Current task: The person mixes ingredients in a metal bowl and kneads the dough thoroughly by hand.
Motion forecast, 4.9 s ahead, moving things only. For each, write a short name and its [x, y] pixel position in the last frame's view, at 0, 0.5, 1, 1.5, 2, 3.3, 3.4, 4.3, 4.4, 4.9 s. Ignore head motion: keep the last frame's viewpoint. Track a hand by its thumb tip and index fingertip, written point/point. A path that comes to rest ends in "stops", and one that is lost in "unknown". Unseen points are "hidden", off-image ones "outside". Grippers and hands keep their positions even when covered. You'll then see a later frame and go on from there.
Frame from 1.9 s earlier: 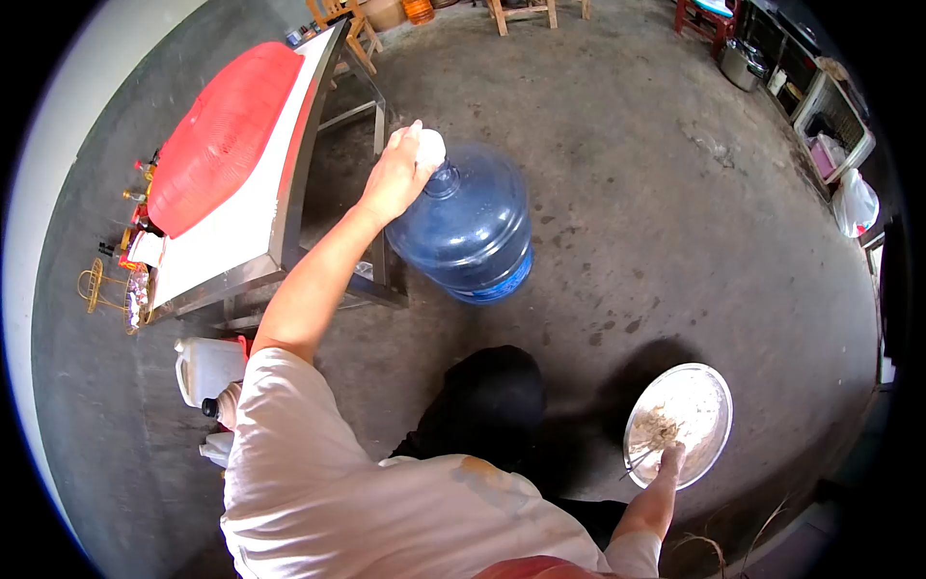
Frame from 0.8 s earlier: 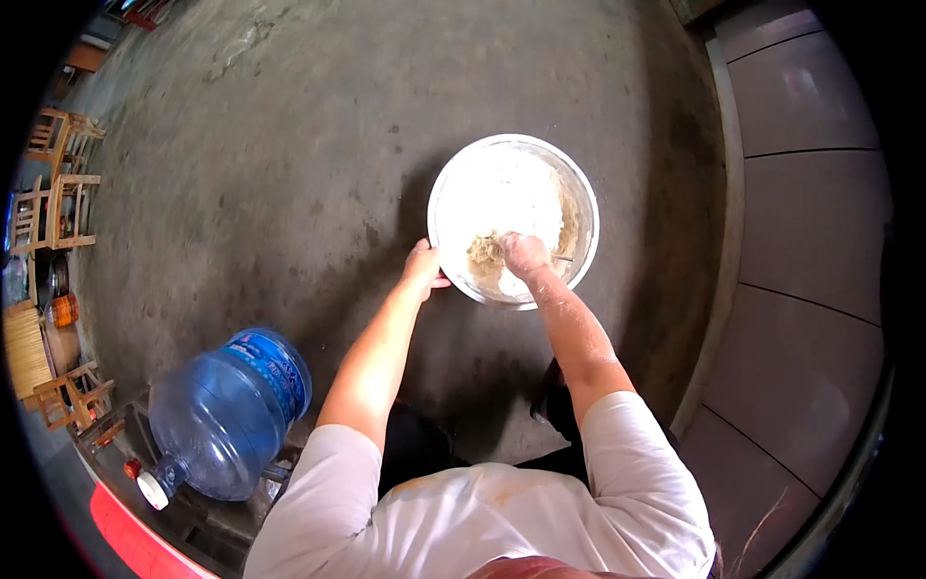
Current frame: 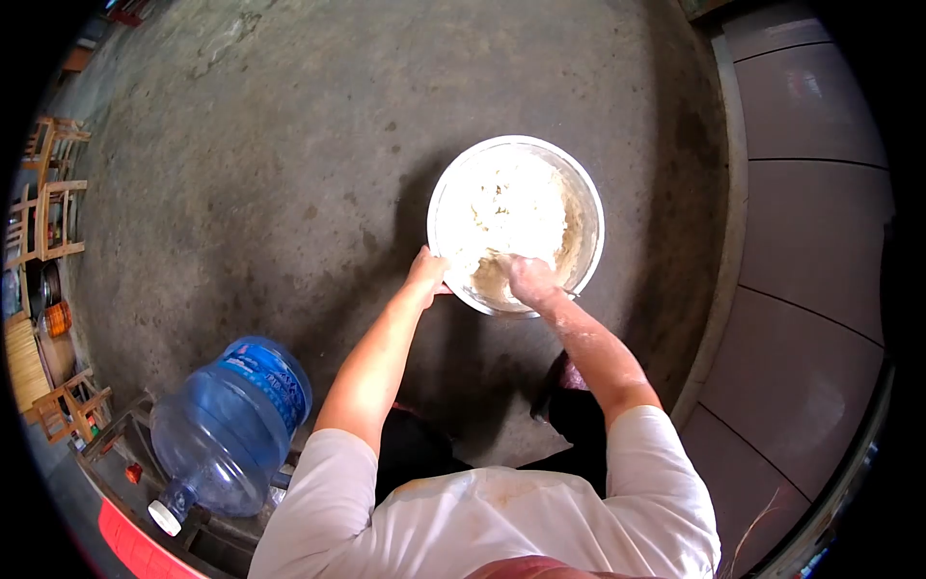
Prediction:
metal mixing bowl with dough: [515, 226] [518, 226] [536, 291] [809, 345] hidden hidden hidden hidden hidden hidden
metal chopstick: [569, 294] [598, 321] [642, 363] [709, 495] hidden hidden hidden hidden hidden hidden
left hand: [456, 262]/[453, 249] [458, 269]/[463, 261] [447, 404]/[440, 366] [579, 514]/[563, 404] unknown
right hand: [510, 265]/[502, 257] [521, 214]/[520, 218] [547, 355]/[541, 348] [738, 419]/[720, 391] unknown

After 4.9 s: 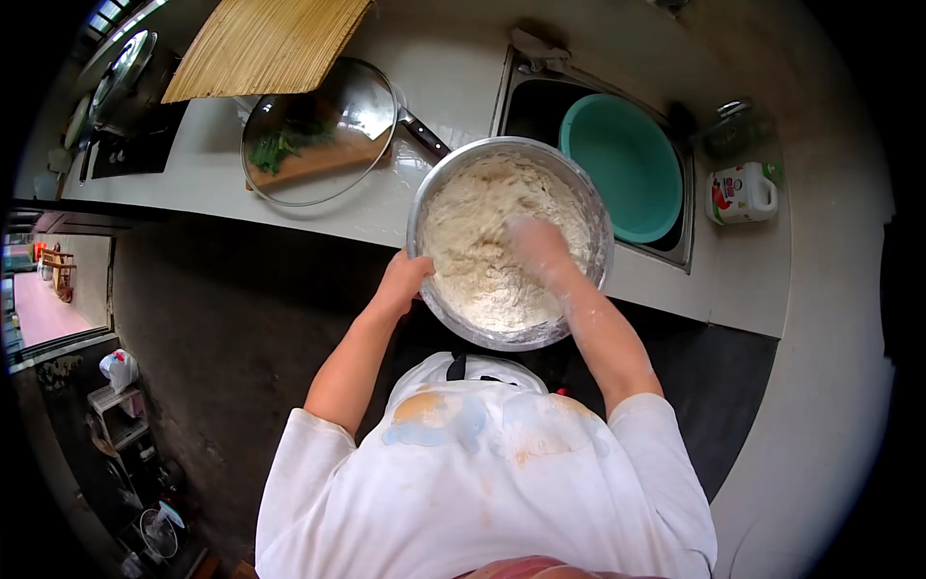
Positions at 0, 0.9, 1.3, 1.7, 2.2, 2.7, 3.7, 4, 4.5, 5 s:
metal chopstick: hidden hidden [530, 283] [530, 283] [530, 283] [530, 283] [518, 289] [526, 276] [517, 248] [505, 276]
left hand: [430, 265]/[439, 256] [429, 267]/[439, 255] [431, 272]/[437, 255] [428, 266]/[434, 249] [430, 268]/[435, 255] [418, 255]/[400, 232] [518, 295]/[517, 315] [514, 316]/[508, 337] [508, 294]/[495, 312] [497, 311]/[484, 332]
right hand: [519, 237]/[515, 230] [519, 279]/[524, 276] [510, 189]/[518, 171] [526, 228]/[517, 213] [484, 186]/[487, 190] [559, 225]/[555, 215] [508, 252]/[494, 266] [515, 208]/[505, 211] [503, 236]/[491, 240] [489, 236]/[483, 243]

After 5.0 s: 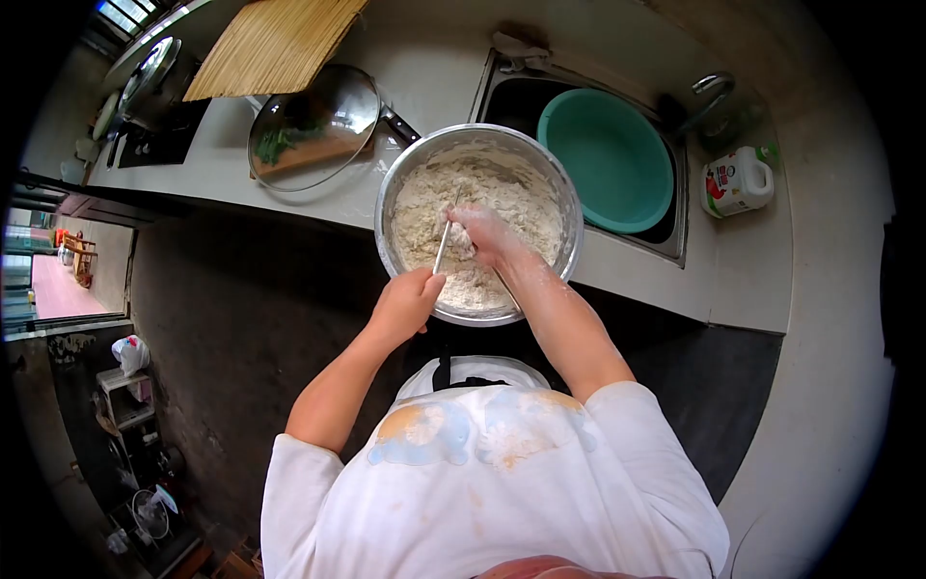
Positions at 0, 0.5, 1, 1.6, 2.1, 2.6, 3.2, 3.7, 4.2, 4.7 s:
metal chopstick: [444, 239] [456, 243] [473, 235] [442, 227] [454, 203] [456, 207] [459, 198] [430, 204] [442, 203] [414, 260]
metal chopstick: [508, 289] [508, 289] [488, 290] [445, 273] [461, 226] [457, 223] [450, 222] [437, 239] [468, 225] [443, 282]
left hand: [441, 276]/[432, 299] [445, 291]/[437, 313] [451, 290]/[453, 311] [444, 295]/[438, 313] [444, 277]/[436, 298] [439, 282]/[431, 304] [436, 269]/[429, 278] [419, 278]/[409, 299] [432, 258]/[423, 288] [416, 294]/[400, 321]
right hand: [447, 212]/[442, 219] [473, 203]/[470, 207] [471, 259]/[476, 272] [449, 244]/[440, 255] [439, 253]/[433, 263] [448, 239]/[439, 246] [441, 234]/[436, 240] [469, 191]/[462, 199] [449, 236]/[440, 237] [483, 183]/[476, 187]

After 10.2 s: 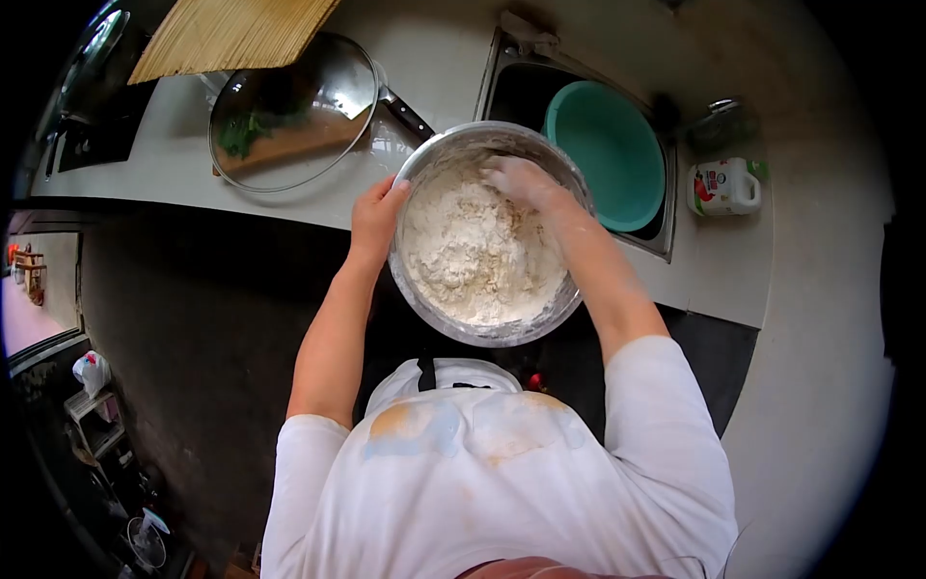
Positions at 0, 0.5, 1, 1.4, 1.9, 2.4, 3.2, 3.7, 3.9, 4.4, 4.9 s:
right hand: [487, 179]/[488, 172] [474, 220]/[473, 212] [473, 245]/[473, 244] [511, 235]/[502, 235] [530, 316]/[522, 314] [496, 252]/[495, 248] [482, 240]/[469, 228] [460, 248]/[459, 223] [429, 255]/[430, 234] [476, 275]/[459, 262] [463, 215]/[464, 185]

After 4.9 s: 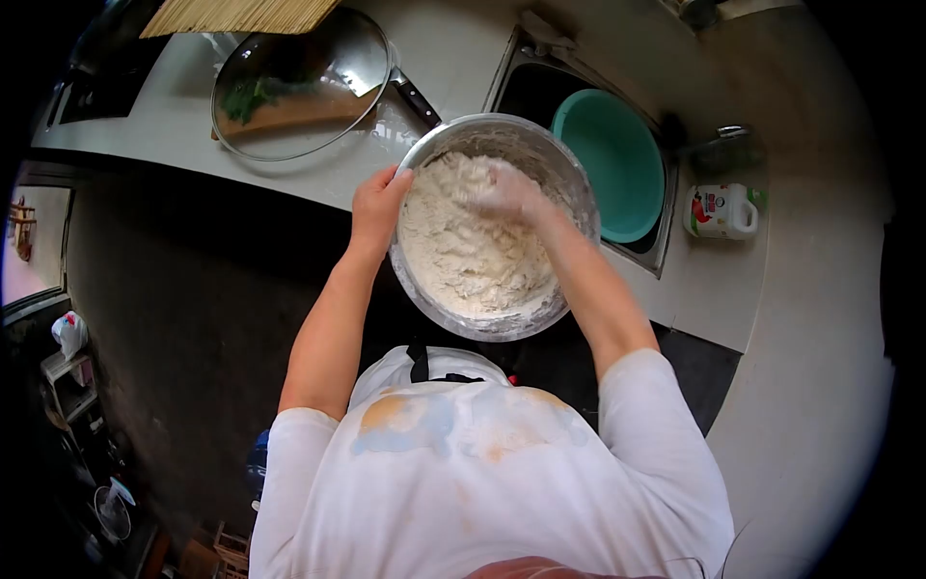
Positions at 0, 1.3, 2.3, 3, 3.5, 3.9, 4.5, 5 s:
metal mixing bowl with dough: [495, 227] [510, 228] [518, 232] stops
left hand: [409, 175]/[413, 173] [419, 236]/[416, 227] [435, 226]/[427, 197] [438, 216]/[438, 192] [439, 216]/[439, 190] [437, 219]/[440, 195] [439, 197]/[441, 189] [440, 194]/[443, 182]
right hand: [464, 205]/[467, 176] [487, 269]/[493, 236] [531, 260]/[540, 223] [488, 250]/[489, 220] [496, 254]/[510, 219] [493, 243]/[497, 209] [463, 197]/[482, 172] [461, 264]/[460, 261]

